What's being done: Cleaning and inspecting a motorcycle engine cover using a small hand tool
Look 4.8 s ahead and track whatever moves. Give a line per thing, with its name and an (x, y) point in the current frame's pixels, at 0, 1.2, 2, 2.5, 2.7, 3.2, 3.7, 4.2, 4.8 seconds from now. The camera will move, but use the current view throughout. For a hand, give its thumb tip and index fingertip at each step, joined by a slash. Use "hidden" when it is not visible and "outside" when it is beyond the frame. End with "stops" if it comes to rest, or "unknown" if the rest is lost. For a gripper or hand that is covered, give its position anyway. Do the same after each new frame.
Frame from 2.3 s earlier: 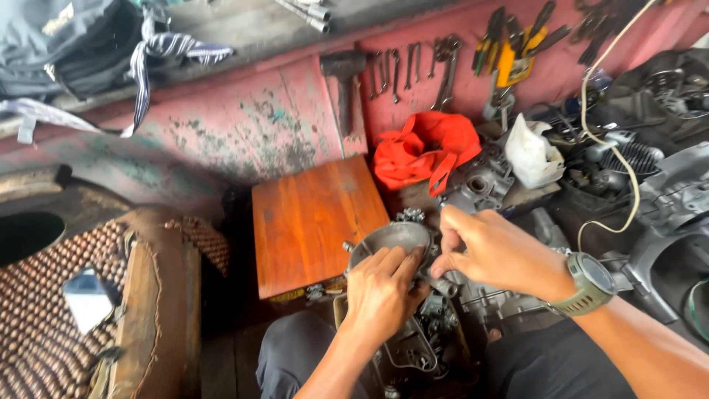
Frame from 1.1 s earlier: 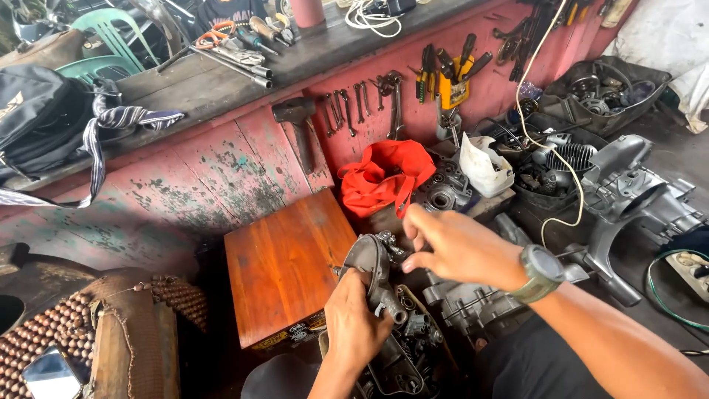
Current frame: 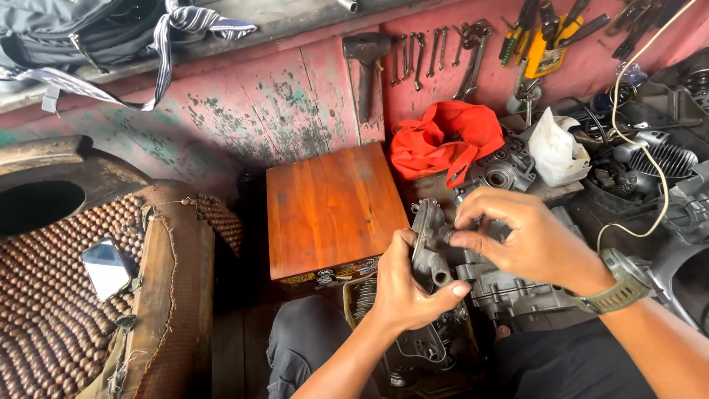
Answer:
small blue-handled scraper tool: (460, 203) hidden hidden (495, 199) (492, 195) (488, 181) (487, 185) hidden hidden
left hand: (466, 285)/(422, 256) (458, 266)/(423, 264) (458, 263)/(422, 262) (445, 259)/(412, 261) (447, 263)/(412, 263) (449, 266)/(415, 263) (453, 268)/(420, 265) (452, 269)/(420, 266) (455, 264)/(421, 265)
right hand: (453, 242)/(460, 230) (454, 247)/(469, 247) (457, 249)/(449, 242) (438, 254)/(432, 241) (441, 252)/(437, 239) (444, 258)/(438, 238) (447, 253)/(444, 240) (454, 248)/(448, 235) (460, 235)/(450, 220)

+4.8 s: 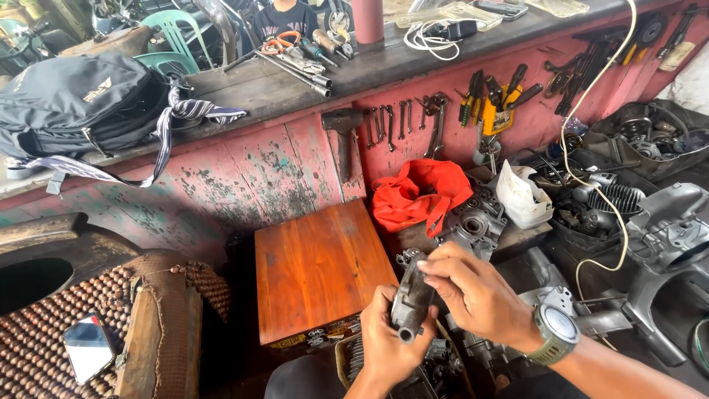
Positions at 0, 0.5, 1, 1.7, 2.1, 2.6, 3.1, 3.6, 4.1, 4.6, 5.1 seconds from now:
grey metal engine cover: (413, 295) (414, 293) (417, 299) (413, 313) (425, 330) (451, 298) (418, 278) (426, 284) (429, 279) stops
small blue-handled scraper tool: hidden hidden (442, 249) (524, 301) hidden hidden hidden hidden (457, 221) (461, 216) (468, 211)
left hand: (434, 309)/(404, 313) (433, 305)/(405, 311) (437, 311)/(408, 314) (434, 331)/(407, 332) (462, 363)/(422, 334) (438, 328)/(433, 300) (430, 290)/(421, 283) (440, 302)/(431, 286) (437, 298)/(433, 278) stops
right hand: (433, 281)/(423, 268) (444, 275)/(424, 262) (441, 276)/(442, 277) (435, 325)/(438, 321) (480, 320)/(489, 313) (469, 264)/(454, 246) (440, 249)/(427, 245) (446, 253)/(431, 251) (449, 257)/(434, 253) (451, 257)/(439, 251) (457, 251)/(443, 244)

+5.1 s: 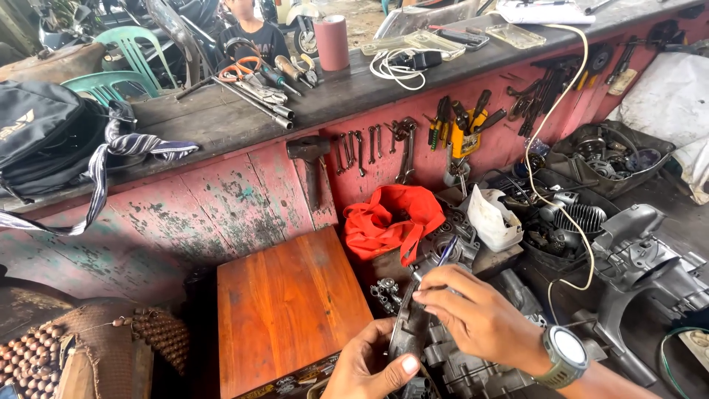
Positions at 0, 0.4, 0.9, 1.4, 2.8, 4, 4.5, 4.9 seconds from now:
small blue-handled scraper tool: (442, 260) (434, 266) (434, 264) (436, 266) (442, 275) (441, 272) (441, 276) (455, 262)
right hand: (432, 306)/(417, 298) (427, 323)/(411, 314) (427, 321)/(410, 312) (419, 313)/(409, 306) (431, 323)/(417, 316) (429, 327)/(415, 316) (430, 325)/(416, 323) (438, 307)/(425, 300)

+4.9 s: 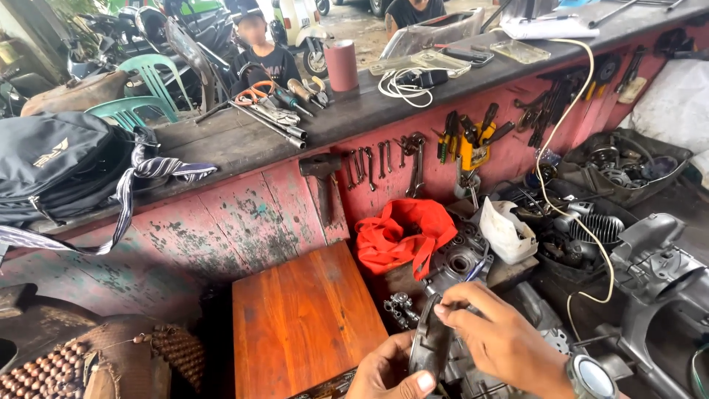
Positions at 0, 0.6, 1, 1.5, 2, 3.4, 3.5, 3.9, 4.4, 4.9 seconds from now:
grey metal engine cover: (430, 341) (429, 342) (427, 341) (423, 347) (412, 361) (413, 352) (416, 350) (413, 346) (421, 349) (423, 352)
small blue-handled scraper tool: (470, 277) (465, 284) (461, 281) (461, 284) (453, 290) hidden hidden hidden hidden hidden
left hand: (429, 376)/(431, 336) (429, 376)/(430, 339) (428, 379)/(429, 340) (427, 385)/(425, 345) outside/(415, 357) (417, 390)/(417, 343) (420, 387)/(420, 342) (416, 389)/(415, 342) (418, 386)/(419, 346) (418, 383)/(419, 342)
right hand: (455, 323)/(441, 316) (452, 331)/(441, 326) (454, 335)/(435, 326) (450, 331)/(436, 322) (443, 328)/(429, 325) (436, 341)/(423, 337) (442, 338)/(428, 335) (435, 332)/(424, 325) (435, 321)/(429, 323) (437, 319)/(427, 319)

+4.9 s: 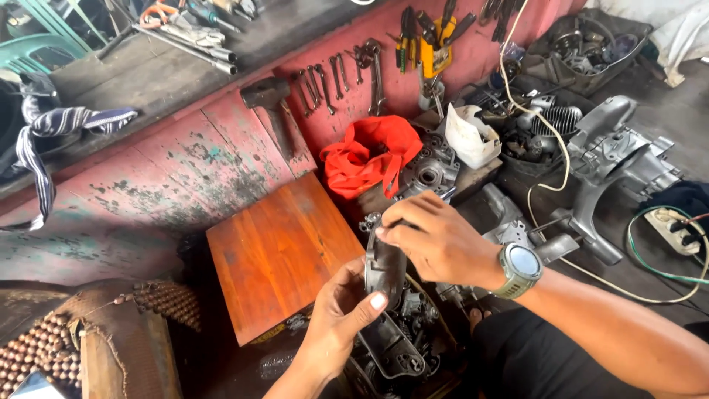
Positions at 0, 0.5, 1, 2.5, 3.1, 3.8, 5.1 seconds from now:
grey metal engine cover: (384, 268) (381, 266) (376, 260) (370, 256) (377, 262) stops
left hand: (380, 297)/(382, 260) (385, 300)/(385, 263) (386, 300)/(380, 252) (378, 309)/(371, 254) (372, 313)/(376, 257) (373, 313)/(379, 256) (363, 316)/(378, 256)
right hand: (393, 237)/(385, 238) (405, 242)/(398, 240) (405, 238)/(395, 234) (382, 235)/(388, 235) (394, 228)/(403, 232) (399, 231)/(397, 235) (410, 217)/(408, 224)

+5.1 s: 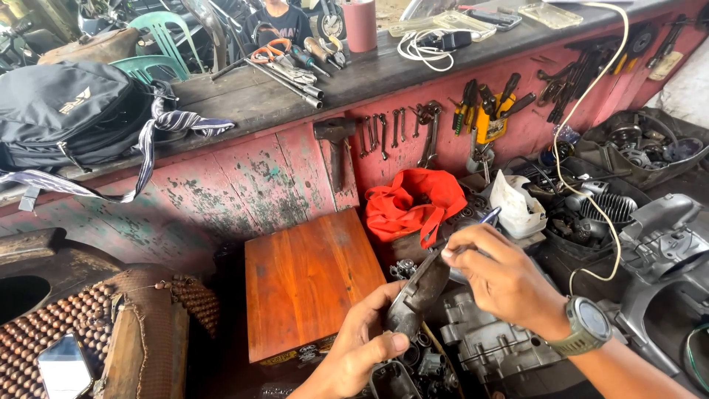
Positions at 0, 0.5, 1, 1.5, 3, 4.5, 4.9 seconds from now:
grey metal engine cover: (420, 292) (416, 306) (419, 296) (418, 299) (415, 289) (424, 286) (419, 280)
small blue-handled scraper tool: (479, 227) (457, 242) (470, 228) (459, 239) hidden (473, 251) (480, 249)
left hand: (403, 339)/(421, 289) (408, 345)/(423, 295) (387, 340)/(420, 293) (412, 325)/(409, 307) (379, 327)/(391, 294) (405, 324)/(399, 318) (400, 317)/(394, 310)
right hand: (459, 259)/(455, 265) (449, 286)/(436, 291) (459, 262)/(447, 264) (444, 287)/(437, 285) (469, 262)/(468, 254) (469, 261)/(468, 259) (469, 251)/(466, 238)

